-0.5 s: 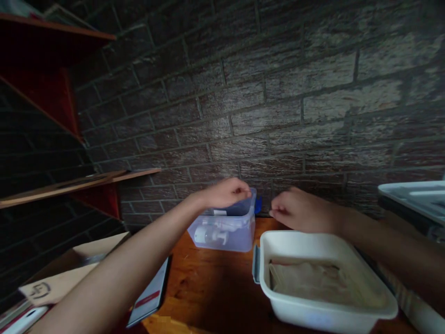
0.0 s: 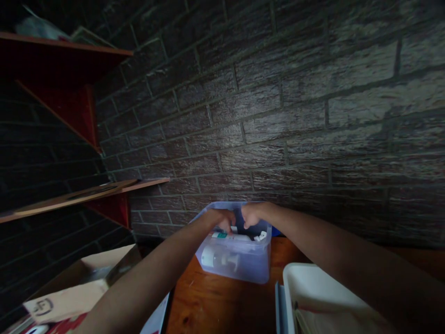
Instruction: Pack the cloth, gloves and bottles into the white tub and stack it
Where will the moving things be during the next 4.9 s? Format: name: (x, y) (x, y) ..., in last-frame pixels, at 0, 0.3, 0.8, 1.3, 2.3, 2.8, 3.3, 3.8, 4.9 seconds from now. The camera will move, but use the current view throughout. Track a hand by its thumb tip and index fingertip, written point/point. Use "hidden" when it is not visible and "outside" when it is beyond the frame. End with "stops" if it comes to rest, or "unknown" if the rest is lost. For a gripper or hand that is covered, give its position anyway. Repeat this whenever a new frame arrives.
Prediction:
white bottle with teal label: (229, 238) (235, 239) (235, 230) (252, 181) (386, 228) (369, 230) (355, 225) (355, 222) (352, 211)
right hand: (245, 228)/(245, 223) (246, 235)/(248, 232) (239, 212)/(239, 208) (260, 185)/(267, 169) (365, 256)/(324, 218) (343, 241)/(323, 220) (330, 249)/(323, 223) (346, 219)/(314, 203) (360, 208)/(327, 189)

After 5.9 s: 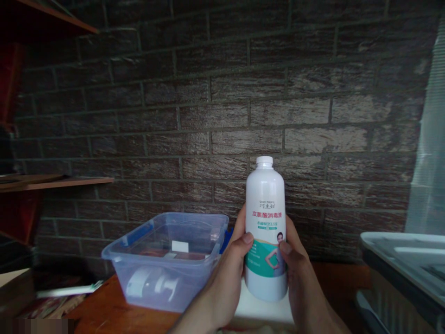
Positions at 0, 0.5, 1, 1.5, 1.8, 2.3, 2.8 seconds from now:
white bottle with teal label: (266, 231) (267, 234) (268, 233) (263, 224) (257, 224) (250, 222) (235, 222)
left hand: (246, 230)/(255, 207) (256, 244)/(260, 210) (292, 309)/(273, 218) (292, 278)/(273, 214) (263, 237)/(254, 205) (264, 229)/(251, 205) (236, 215)/(236, 204)
right hand: (275, 233)/(272, 209) (280, 228)/(268, 209) (284, 233)/(268, 212) (278, 227)/(269, 204) (265, 247)/(271, 203) (248, 259)/(267, 204) (237, 266)/(241, 224)

